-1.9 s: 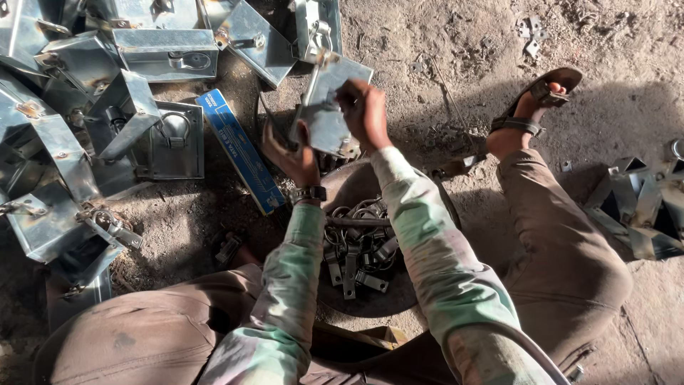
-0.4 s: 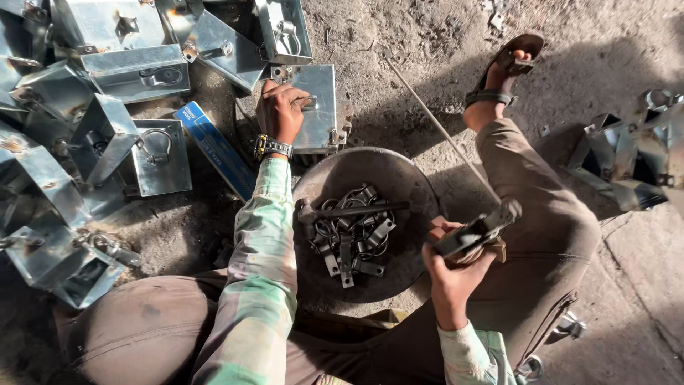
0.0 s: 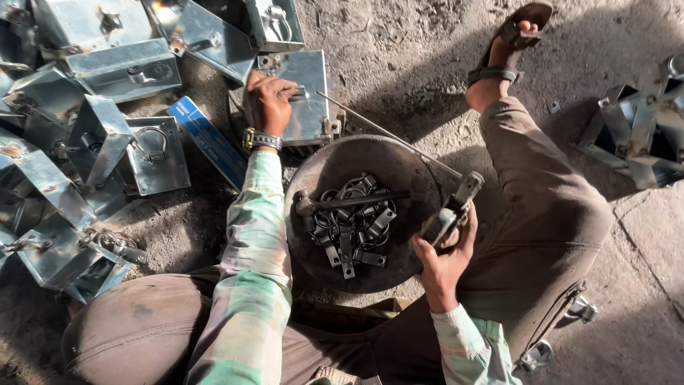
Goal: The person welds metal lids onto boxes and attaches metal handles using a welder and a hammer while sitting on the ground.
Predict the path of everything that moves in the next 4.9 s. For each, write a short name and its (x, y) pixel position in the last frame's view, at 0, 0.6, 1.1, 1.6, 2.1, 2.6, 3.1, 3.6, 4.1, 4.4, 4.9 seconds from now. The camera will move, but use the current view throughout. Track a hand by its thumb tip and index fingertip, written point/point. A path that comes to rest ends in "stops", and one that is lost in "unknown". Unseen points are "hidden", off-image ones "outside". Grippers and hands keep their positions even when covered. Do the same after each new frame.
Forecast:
galvanized metal box: (295, 96) (300, 96) (300, 94) (297, 95) (299, 94) (298, 95) (298, 95) (298, 96) (278, 68) (287, 77) (284, 84)
welding electrode holder with rod: (451, 212) (442, 201) (442, 201) (437, 201) (444, 203) (469, 198) (469, 200) (477, 186) (420, 161) (398, 153) (390, 158)
left hand: (289, 84)/(289, 84) (294, 90)/(294, 85) (284, 92)/(292, 86) (284, 89)/(292, 83) (287, 83)/(285, 84) (290, 86)/(290, 85) (290, 86)/(289, 81) (279, 124)/(252, 129) (230, 66)/(231, 57) (238, 68)/(242, 62) (239, 64)/(244, 59)
right hand: (418, 238)/(466, 199) (411, 227)/(454, 187) (412, 228)/(455, 190) (403, 232)/(450, 186) (415, 228)/(464, 189) (431, 222)/(485, 186) (434, 219)/(487, 184) (448, 199)/(505, 162) (392, 184)/(451, 144) (376, 176)/(427, 135) (364, 190)/(409, 143)

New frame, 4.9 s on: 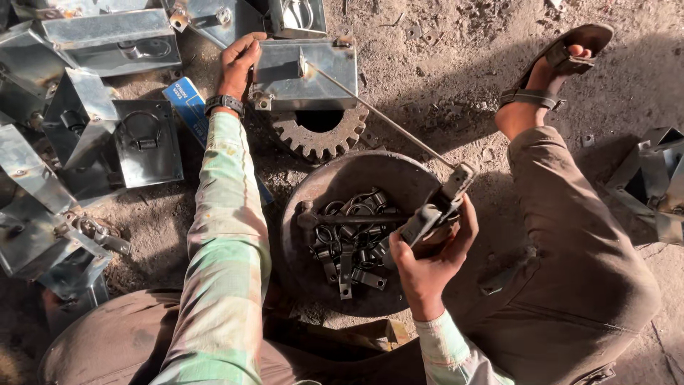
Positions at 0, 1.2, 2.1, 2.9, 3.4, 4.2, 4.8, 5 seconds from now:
welding electrode holder with rod: (436, 209) (463, 191) (474, 209) (436, 267) (426, 265) (407, 273) (401, 267) (390, 269)
left hand: (258, 44)/(264, 38) (246, 50)/(255, 50) (246, 48)/(259, 52) (264, 43)/(261, 39) (271, 46)/(263, 40) (265, 44)/(256, 43) stops
right hand: (397, 235)/(461, 195) (442, 202)/(485, 165) (419, 237)/(513, 198) (394, 281)/(459, 263) (384, 283)/(445, 255) (372, 288)/(431, 268) (373, 281)/(422, 258) (365, 282)/(410, 258)

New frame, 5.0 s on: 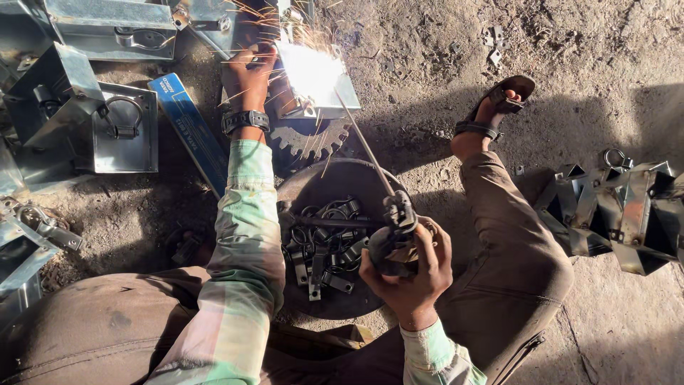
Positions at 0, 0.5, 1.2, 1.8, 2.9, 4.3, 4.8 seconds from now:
galvanized metal box: (315, 82) (315, 80) (306, 92) outside hidden hidden hidden
galvanized metal box: hidden hidden hidden hidden hidden (406, 54) (291, 121)
welding electrode holder with rod: (395, 235) (396, 231) (556, 254) (570, 254) hidden hidden (409, 174)
left hand: (274, 52)/(266, 51) (271, 49)/(261, 45) (270, 61)/(249, 68) outside (260, 149)/(269, 150) (208, 113)/(224, 114) (243, 134)/(257, 136)
right hand: (370, 251)/(415, 222) (373, 249)/(422, 219) (513, 256)/(582, 265) (539, 252)/(597, 261) outside (395, 88)/(428, 52) (269, 166)/(269, 154)

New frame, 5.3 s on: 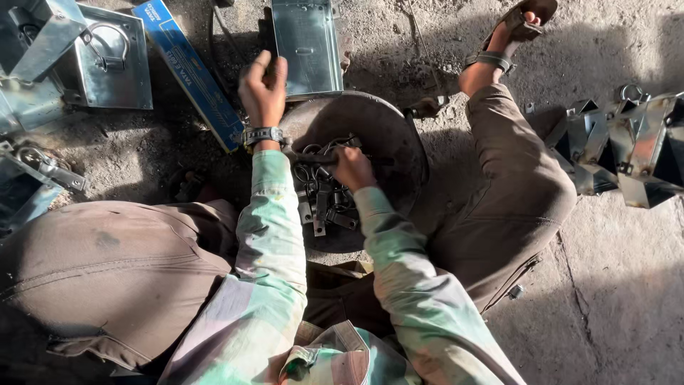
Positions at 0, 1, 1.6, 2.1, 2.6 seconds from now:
metal ring handle with tab: hidden (323, 178) (354, 69) (305, 8) (306, 19)
left hand: (280, 63)/(267, 56) (259, 53)/(262, 52) (334, 37)/(351, 40) outside (288, 3)/(289, 3)
right hand: (333, 164)/(338, 151) (320, 174)/(318, 164) (396, 96)/(410, 67) (355, 117)/(357, 113) (351, 123)/(352, 117)

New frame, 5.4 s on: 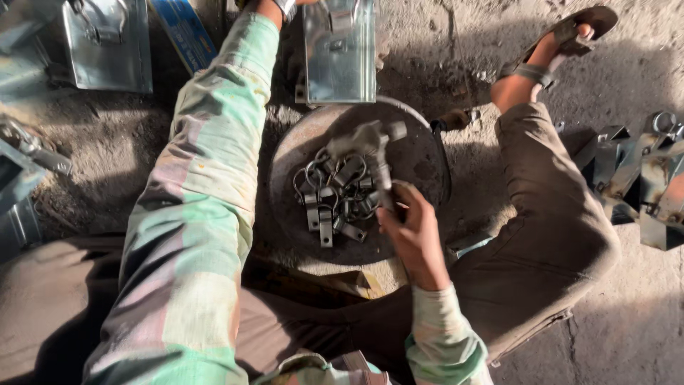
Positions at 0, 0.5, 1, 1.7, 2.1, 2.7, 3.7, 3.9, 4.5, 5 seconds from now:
galvanized metal box: hidden hidden (337, 44) (336, 41) (338, 46) (335, 57) (328, 33) (328, 33) outside (309, 3)
ball-peen hammer: (379, 171) (397, 124) (379, 67) (394, 75) (404, 80) (374, 79) (454, 50) (476, 75) (500, 78) (404, 104)
metal ring handle with tab: hidden hidden (342, 18) (349, 18) (344, 18) (344, 17) (339, 33) (322, 46) hidden hidden
right hand: (377, 208)/(381, 186) (390, 168)/(393, 144) (374, 113)/(383, 90) (409, 107)/(401, 93) (391, 114)/(390, 120) (369, 110)/(375, 121) (427, 107)/(428, 102) (445, 111)/(443, 116) (444, 142)/(443, 130) (377, 142)/(382, 137)

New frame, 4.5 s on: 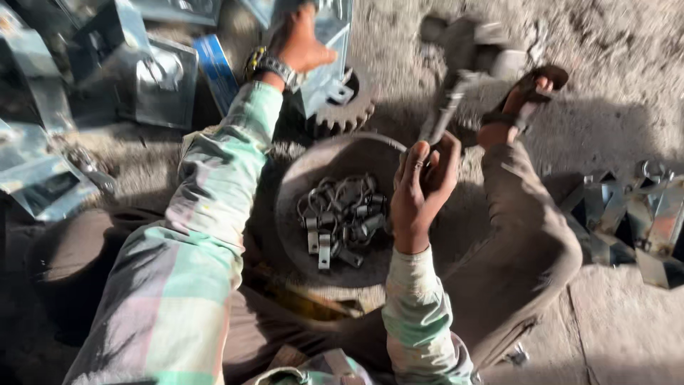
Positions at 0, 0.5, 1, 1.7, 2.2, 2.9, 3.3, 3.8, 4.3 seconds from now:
galvanized metal box: (318, 59) (321, 61) (302, 58) (320, 90) (320, 81) (326, 75) (328, 75) stops
welding electrode holder with rod: (443, 158) (443, 158) (443, 158) (443, 158) (444, 163) (438, 207) (436, 210) stops
ball-peen hammer: (451, 94) (391, 126) (376, 187) (351, 209) stops
left hand: (332, 54)/(314, 17) (339, 50)/(327, 4) (285, 63)/(289, 54) (334, 107)/(300, 71) (312, 71)/(319, 67) (317, 65)/(319, 63) (311, 63)/(316, 61) stops
right hand: (419, 147)/(419, 140) (373, 159)/(378, 156) (368, 188)/(369, 192) (400, 165)/(408, 166) (453, 152)/(447, 157) (408, 217)/(450, 201) (399, 224)/(444, 204) stops

